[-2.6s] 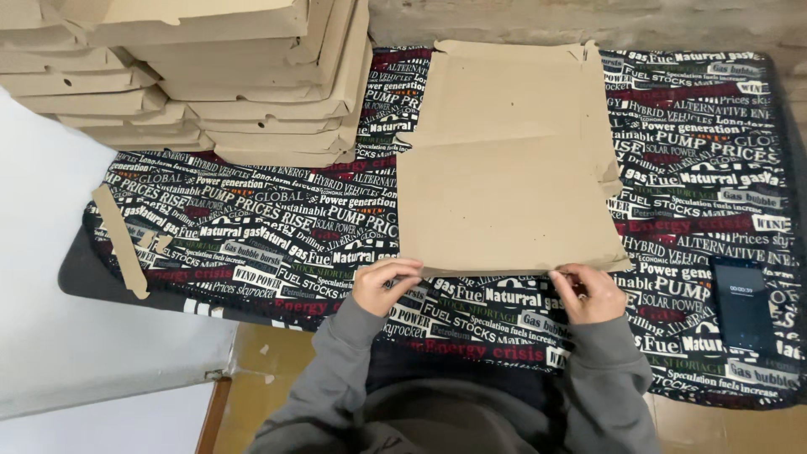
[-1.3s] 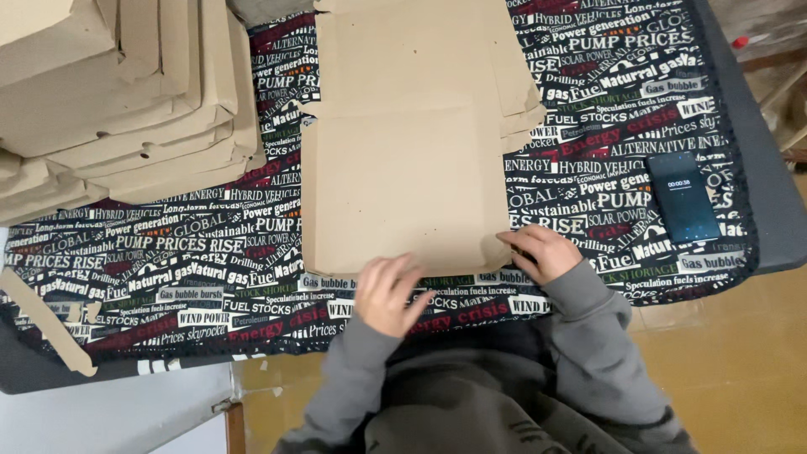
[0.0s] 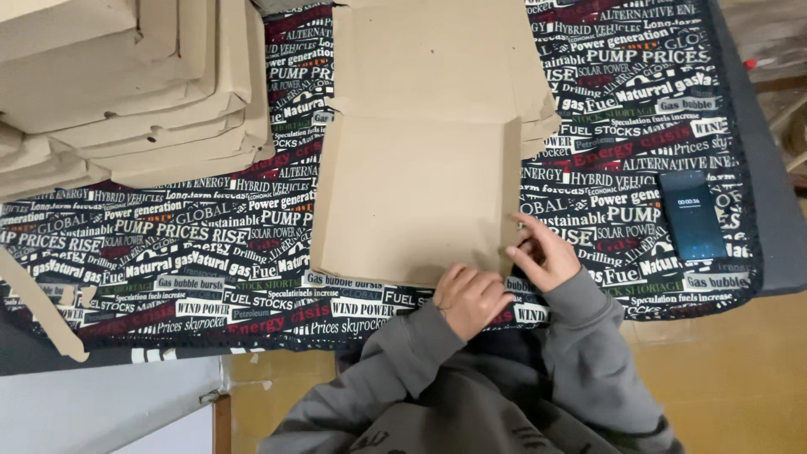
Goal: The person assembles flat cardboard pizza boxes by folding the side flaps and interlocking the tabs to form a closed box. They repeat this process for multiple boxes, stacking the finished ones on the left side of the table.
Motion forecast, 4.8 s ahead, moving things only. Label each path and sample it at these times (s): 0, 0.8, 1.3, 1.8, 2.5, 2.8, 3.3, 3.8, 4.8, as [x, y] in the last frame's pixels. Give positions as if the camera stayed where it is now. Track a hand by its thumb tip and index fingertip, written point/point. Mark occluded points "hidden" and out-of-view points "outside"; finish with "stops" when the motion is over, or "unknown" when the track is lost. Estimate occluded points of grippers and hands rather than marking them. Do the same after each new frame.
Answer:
cardboard pizza box half: [419, 198] [439, 220] [445, 219] [443, 228] [440, 230] [444, 230] [444, 222] [442, 225] [390, 317]
folded cardboard pizza box half: [63, 25] [63, 25] [63, 25] [63, 25] [63, 25] [63, 25] [63, 25] [29, 26] [527, 166]
left hand: [514, 293]/[497, 290] [329, 174]/[323, 156] [338, 137]/[340, 130] [350, 155]/[352, 149] [359, 152]/[358, 149] [357, 154]/[355, 148] [276, 73]/[251, 50] [91, 7]/outside [346, 261]/[353, 237]
right hand: [507, 251]/[512, 214] [542, 239]/[544, 212] [541, 238]/[547, 214] [537, 241]/[544, 214] [533, 233]/[530, 214] [538, 233]/[540, 213] [543, 234]/[549, 209] [556, 241]/[560, 218] [618, 271]/[635, 237]

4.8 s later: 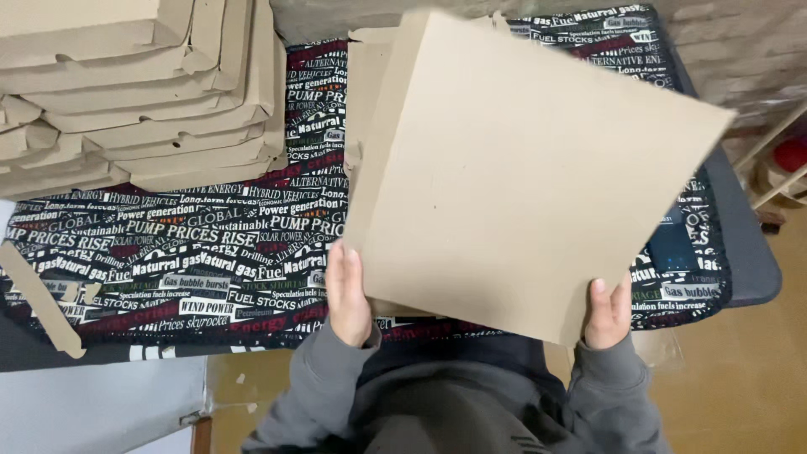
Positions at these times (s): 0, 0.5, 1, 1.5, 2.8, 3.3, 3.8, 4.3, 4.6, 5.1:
cardboard pizza box half: [391, 306] hidden hidden hidden hidden [371, 159] [363, 170] [367, 167] [370, 165] [374, 163]
folded cardboard pizza box half: [517, 183] [440, 233] [445, 223] [435, 242] [436, 247] [416, 268] [421, 261] [422, 263] [425, 270] [431, 275]
left hand: [353, 251]/[360, 232] [364, 312]/[338, 296] [359, 300]/[335, 279] [351, 304]/[341, 288] [363, 292]/[345, 267] [272, 213]/[275, 191] [276, 217]/[278, 209] [270, 222]/[304, 214] [286, 235]/[295, 203] [280, 217]/[281, 196]
right hand: [599, 276]/[614, 246] [530, 257]/[539, 238] [536, 252]/[541, 230] [531, 262]/[532, 237] [543, 274]/[535, 255] [543, 294]/[531, 271] [549, 290]/[530, 267] [549, 284]/[529, 259] [550, 278]/[527, 257] [559, 275]/[524, 267]

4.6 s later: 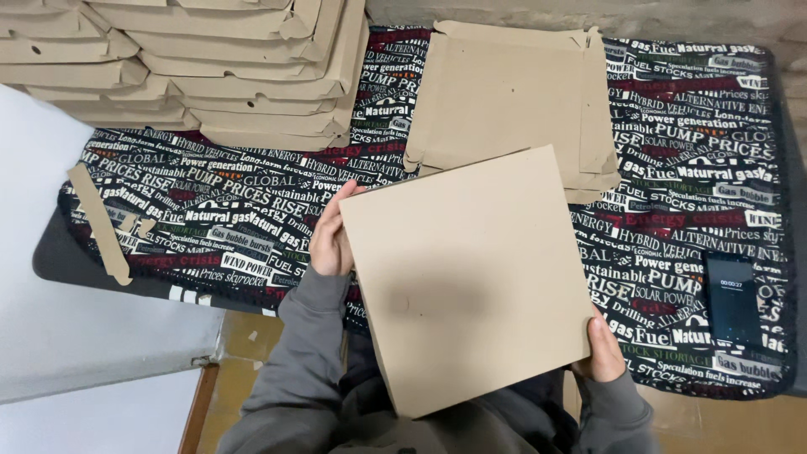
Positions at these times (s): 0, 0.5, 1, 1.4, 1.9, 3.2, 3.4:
folded cardboard pizza box half: [467, 280] [470, 287] [467, 293] [465, 294] [466, 293] [439, 221] [414, 74]
left hand: [340, 215]/[353, 185] [338, 197]/[342, 177] [330, 200]/[345, 187] [326, 191]/[348, 186] [323, 200]/[356, 200] [293, 205]/[294, 166] [258, 232]/[257, 140]
right hand: [595, 317]/[571, 290] [604, 317]/[565, 299] [600, 316]/[568, 301] [600, 316]/[565, 302] [601, 317]/[570, 301] [566, 271]/[559, 234] [552, 168]/[565, 124]

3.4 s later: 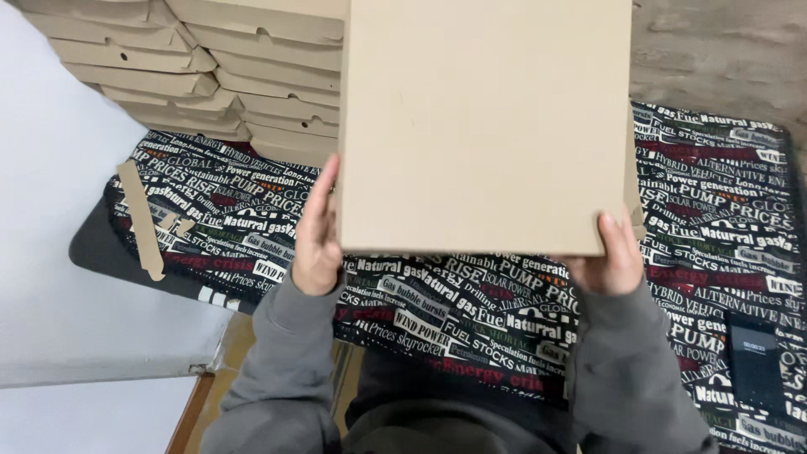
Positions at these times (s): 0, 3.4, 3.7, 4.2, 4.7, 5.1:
folded cardboard pizza box half: [485, 116] outside outside outside stops
cardboard pizza box tray blank: [561, 143] [561, 143] [561, 143] [561, 143] [549, 155] [546, 196]
left hand: [331, 239]/[335, 158] outside [345, 40]/outside [462, 130]/[462, 95] [471, 202]/[470, 198] [477, 251]/[476, 248]
right hand: [597, 212]/[610, 174] [451, 229]/[447, 217] [453, 232]/[448, 224] [483, 249]/[477, 245] [557, 322]/[555, 310] [552, 295]/[576, 266]

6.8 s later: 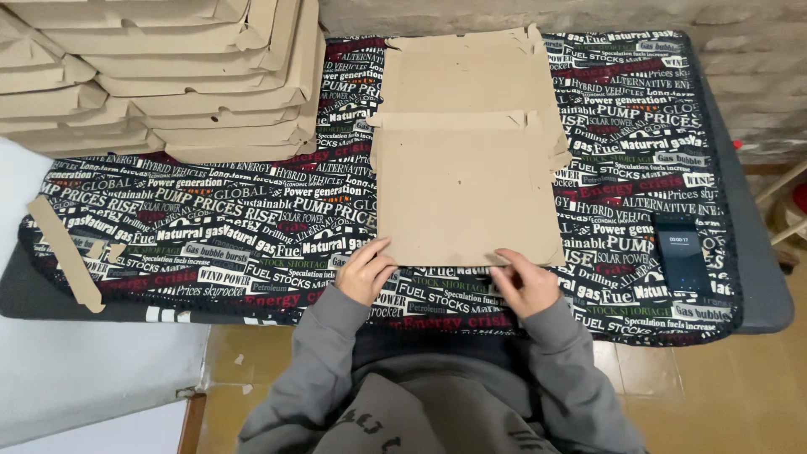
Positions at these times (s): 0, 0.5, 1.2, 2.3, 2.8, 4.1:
cardboard pizza box tray blank: [465, 192] [463, 263] [461, 270] [462, 271] [460, 273] [455, 267]
left hand: [397, 266]/[395, 265] [364, 334]/[366, 330] [366, 343]/[366, 339] [367, 342]/[367, 339] [367, 342]/[368, 338] [386, 171]/[385, 169]
right hand: [492, 270]/[496, 254] [561, 206]/[570, 198] [553, 190]/[543, 190] [555, 180]/[551, 187] [546, 181]/[543, 186] [536, 186]/[529, 185]

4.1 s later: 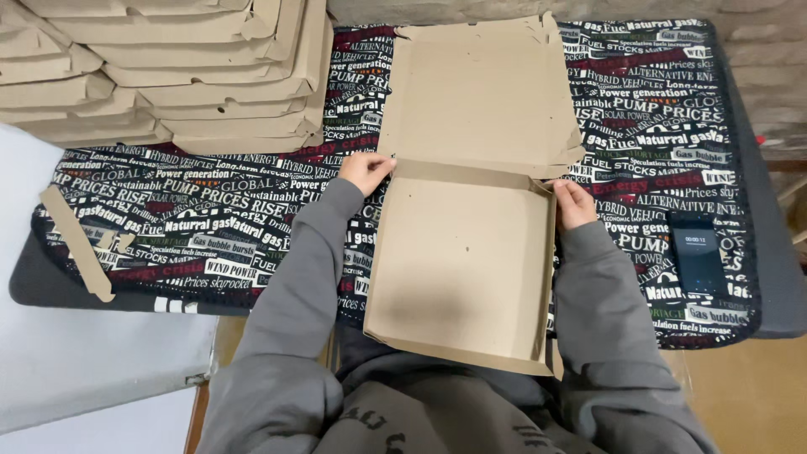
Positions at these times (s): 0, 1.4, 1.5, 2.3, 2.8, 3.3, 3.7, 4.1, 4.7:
cardboard pizza box tray blank: [464, 262] [467, 267] [466, 267] [272, 233] [261, 230] stops
cardboard pizza box blank with finger hole: [479, 96] [479, 96] [479, 96] [478, 99] [483, 111] [500, 201] [502, 202] [499, 201] [497, 207]
left hand: [395, 164]/[395, 162] [388, 296]/[368, 265] [383, 301]/[367, 280] [183, 283]/[181, 274] [230, 274]/[212, 261] [412, 273]/[415, 266] [426, 275]/[426, 271] [416, 265]/[418, 261] [422, 283]/[421, 281]
right hand: [549, 181]/[542, 179] [574, 289]/[575, 276] [555, 303]/[564, 285] [488, 181]/[490, 168] [508, 169]/[507, 169] [543, 267]/[542, 264] [530, 277]/[528, 275] [526, 277]/[526, 276] [540, 278]/[537, 267]

